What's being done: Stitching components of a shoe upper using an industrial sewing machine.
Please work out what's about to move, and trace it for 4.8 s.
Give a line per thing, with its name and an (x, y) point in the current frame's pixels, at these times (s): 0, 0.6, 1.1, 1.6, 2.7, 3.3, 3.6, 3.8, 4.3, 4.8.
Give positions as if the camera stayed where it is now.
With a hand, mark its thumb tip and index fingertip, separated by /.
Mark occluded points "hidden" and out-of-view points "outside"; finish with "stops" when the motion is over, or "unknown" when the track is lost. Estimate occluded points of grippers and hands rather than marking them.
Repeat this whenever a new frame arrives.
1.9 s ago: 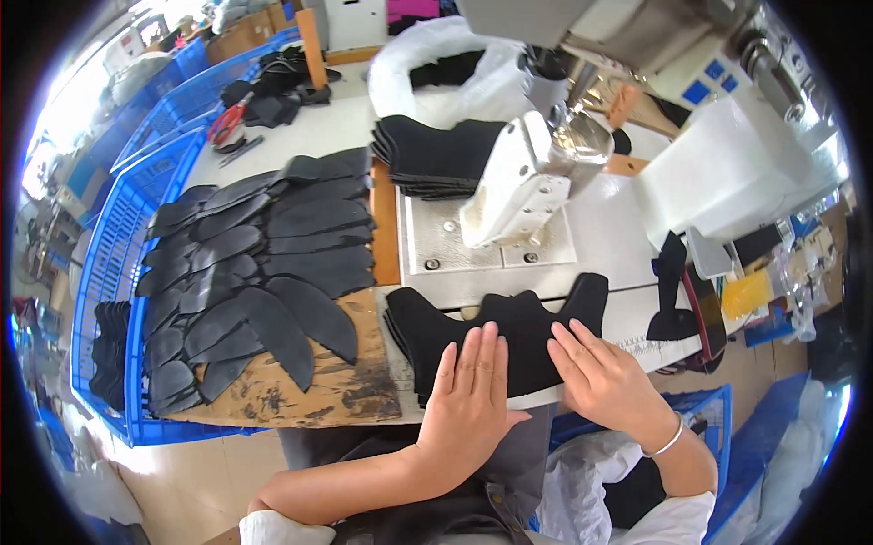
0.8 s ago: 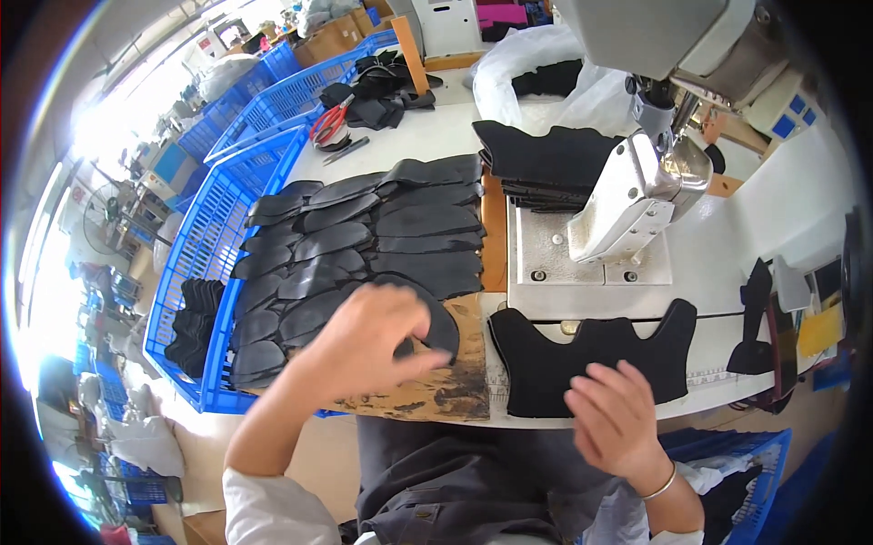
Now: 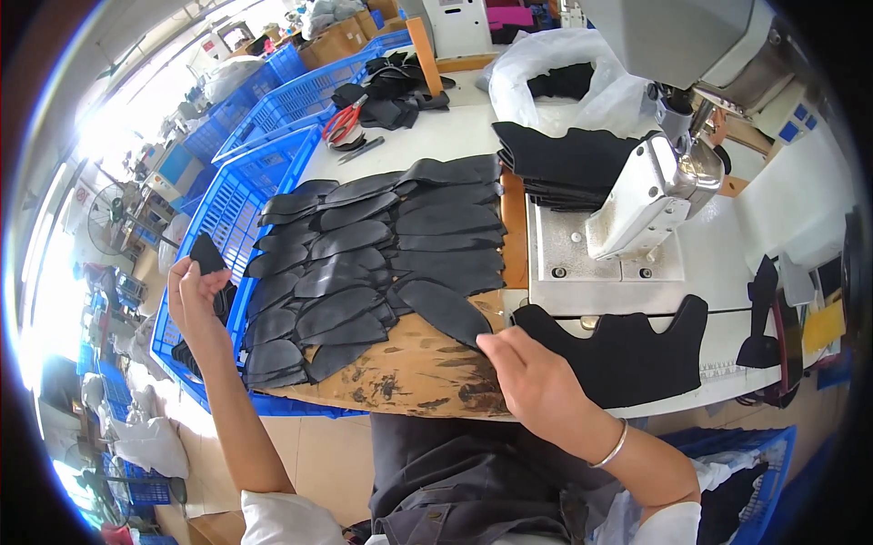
dark oval foam pad: (207, 259) (600, 387) (642, 374) (635, 374) (619, 375) (613, 374) (641, 372) stops
left hand: (185, 265)/(192, 255) (514, 365)/(533, 367) (596, 392)/(571, 390) (592, 393)/(560, 390) (589, 397)/(560, 388) (564, 397)/(550, 382) (591, 445)/(624, 387) (585, 445)/(626, 394) (577, 439)/(629, 404) (626, 409)/(644, 354)
right hand: (501, 379)/(485, 344) (625, 411)/(629, 390) (647, 393)/(654, 361) (639, 401)/(645, 369) (628, 410)/(646, 365) (629, 407)/(649, 364) (644, 392)/(665, 367) (664, 382)/(679, 383) (668, 388)/(685, 381) (674, 394)/(680, 361)

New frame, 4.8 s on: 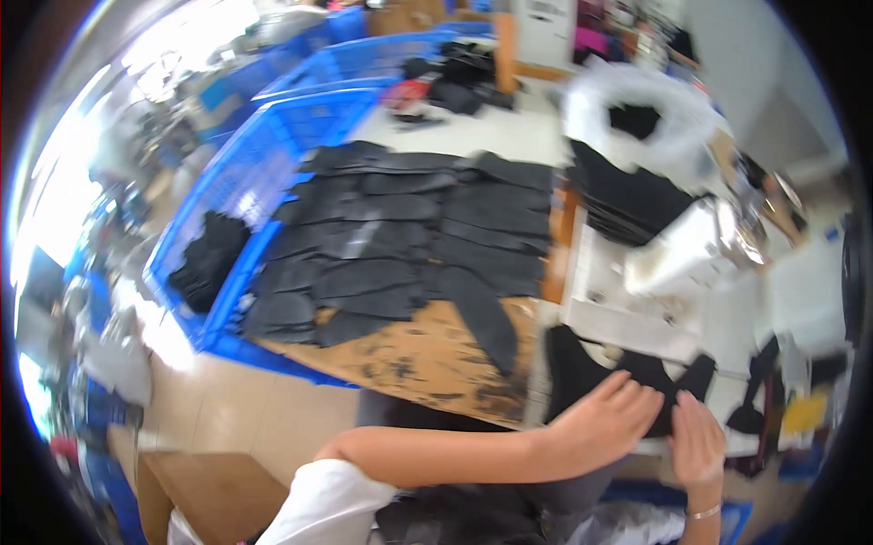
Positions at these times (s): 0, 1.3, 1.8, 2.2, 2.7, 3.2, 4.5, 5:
black fabric shoe upper panel: (638, 379) (639, 198) stops
dark oval foam pad: (483, 315) (484, 314) (536, 405) (600, 434) (618, 424) (614, 425) stops
left hand: (623, 443)/(654, 394) (478, 379)/(480, 365) (506, 478)/(521, 438) (580, 428)/(570, 417) (602, 434)/(573, 419) (597, 438)/(575, 425) (589, 429)/(571, 417) (588, 427)/(572, 414)
right hand: (668, 439)/(680, 409) (626, 442)/(632, 422) (593, 463)/(612, 434) (625, 447)/(635, 435) (630, 444)/(641, 412) (624, 447)/(638, 412) stops

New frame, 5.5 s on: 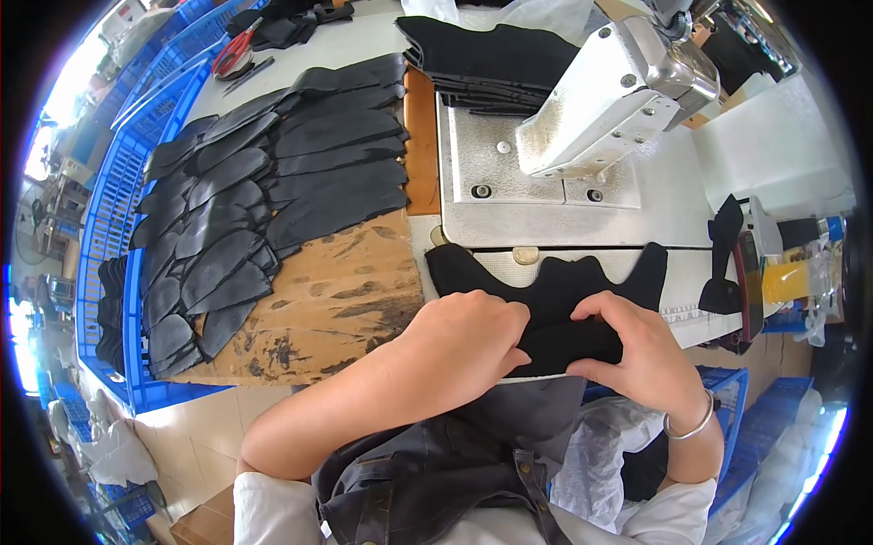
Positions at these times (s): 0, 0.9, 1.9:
dark oval foam pad: (551, 347) (582, 332) (578, 333)
left hand: (523, 362)/(499, 347) (530, 406)/(575, 355) (525, 394)/(574, 354)
right hand: (577, 368)/(586, 316) (620, 340)/(632, 336) (628, 343)/(649, 328)

